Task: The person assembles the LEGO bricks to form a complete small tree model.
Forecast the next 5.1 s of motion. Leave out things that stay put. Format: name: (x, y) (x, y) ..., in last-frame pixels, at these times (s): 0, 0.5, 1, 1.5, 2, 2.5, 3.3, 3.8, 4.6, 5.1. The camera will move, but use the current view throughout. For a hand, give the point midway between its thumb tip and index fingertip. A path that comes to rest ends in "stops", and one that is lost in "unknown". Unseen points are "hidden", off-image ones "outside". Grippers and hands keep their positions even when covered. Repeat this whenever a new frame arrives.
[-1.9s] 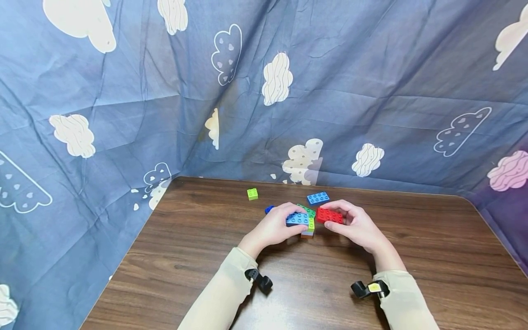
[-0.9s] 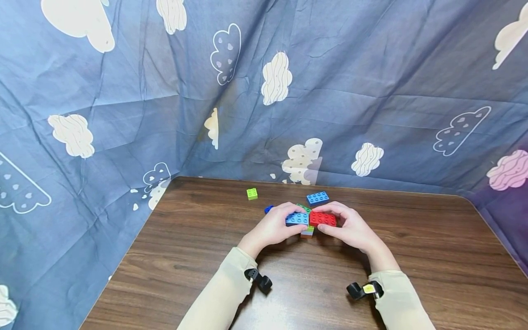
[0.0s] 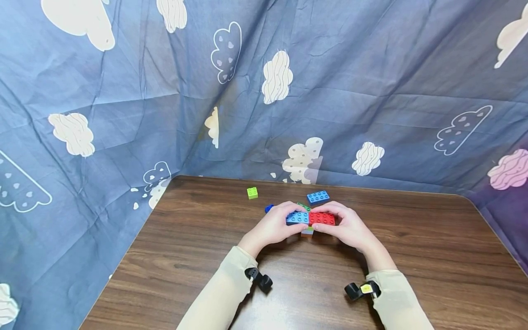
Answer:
left hand: (316, 219) (316, 219) (316, 220) (316, 219) (316, 220) (316, 220) (310, 223) (313, 223) (297, 197) (310, 190)

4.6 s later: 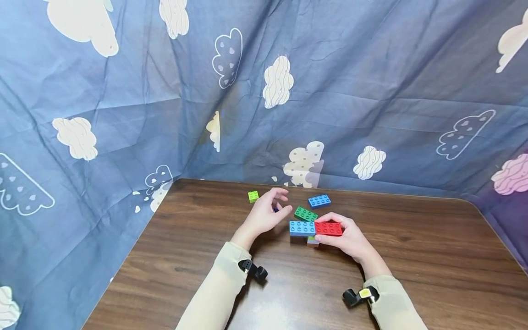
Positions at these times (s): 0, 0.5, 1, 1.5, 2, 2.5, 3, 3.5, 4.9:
light blue 2x4 LEGO brick: (319, 201) (319, 201) (319, 201) (315, 201) (310, 200) (304, 195) (299, 200) (300, 205) (306, 214)
left hand: (298, 201) (311, 194) (323, 196) (321, 201) (318, 200) (311, 196) (307, 201) (308, 206) (313, 214)

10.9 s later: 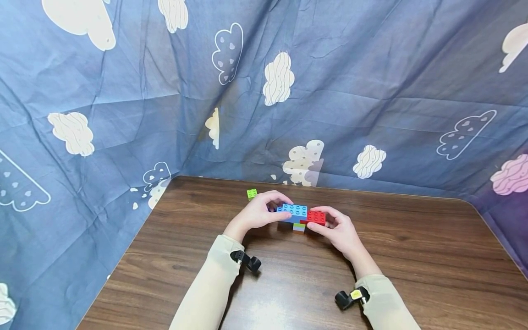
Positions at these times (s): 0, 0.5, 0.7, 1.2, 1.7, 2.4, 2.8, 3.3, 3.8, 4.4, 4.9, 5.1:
lime green 2x2 LEGO brick: (252, 193) (252, 193) (252, 193) (252, 193) (252, 193) (252, 193) (252, 194) (253, 198) (253, 198) (264, 189) (288, 193) (296, 196)
left hand: (299, 210) (299, 210) (299, 211) (298, 210) (287, 196) (259, 189) (262, 192) (263, 198) (263, 197) (275, 188) (298, 192) (306, 197)

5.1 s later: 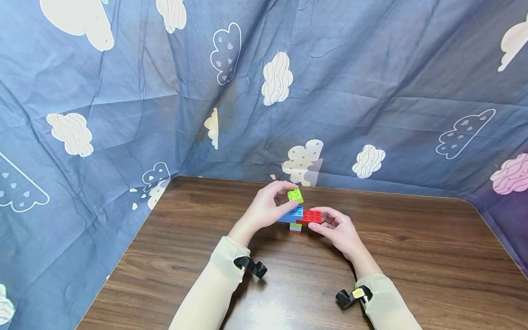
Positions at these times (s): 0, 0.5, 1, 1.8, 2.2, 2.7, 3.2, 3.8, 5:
lime green 2x2 LEGO brick: (295, 196) (305, 202) (308, 208) (308, 211) stops
left hand: (305, 196) (315, 203) (318, 208) (318, 212) (317, 213) (318, 214) (319, 215) (317, 214) (311, 214)

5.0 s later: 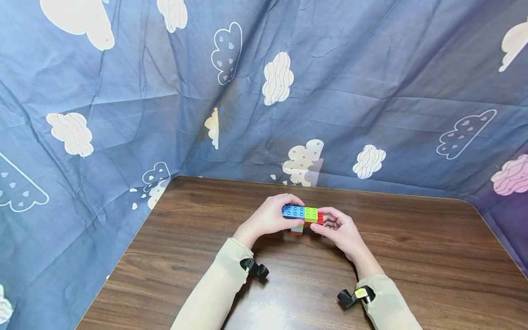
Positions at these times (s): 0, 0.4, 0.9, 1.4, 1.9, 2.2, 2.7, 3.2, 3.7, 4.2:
red 2x4 LEGO brick: (319, 219) (318, 220) (311, 221) (301, 220) (297, 220) (296, 220) (297, 219) (300, 219) (312, 218) (320, 218)
light blue 2x4 LEGO brick: (288, 217) (282, 216) (277, 214) (268, 212) (265, 211) (265, 211) (266, 211) (270, 211) (280, 210) (289, 213)
multicolored LEGO trunk stack: (297, 229) (297, 228) (293, 227) (283, 225) (280, 224) (280, 224) (280, 224) (283, 223) (294, 223) (304, 225)
light blue 2x4 LEGO brick: (294, 212) (292, 211) (289, 210) (279, 207) (275, 207) (275, 207) (276, 207) (281, 205) (291, 206) (301, 208)
lime green 2x2 LEGO brick: (311, 214) (311, 214) (308, 212) (296, 211) (292, 211) (292, 211) (293, 211) (298, 211) (309, 209) (319, 210)
dark green 2x4 LEGO brick: hidden hidden hidden (310, 217) (310, 217) (309, 216) (314, 212) (317, 208) (332, 199) (330, 197)
left hand: (311, 214) (303, 213) (298, 212) (288, 210) (285, 210) (284, 210) (285, 209) (289, 209) (300, 208) (309, 210)
right hand: (322, 219) (322, 219) (319, 218) (321, 215) (316, 214) (314, 215) (322, 213) (325, 209) (339, 200) (338, 198)

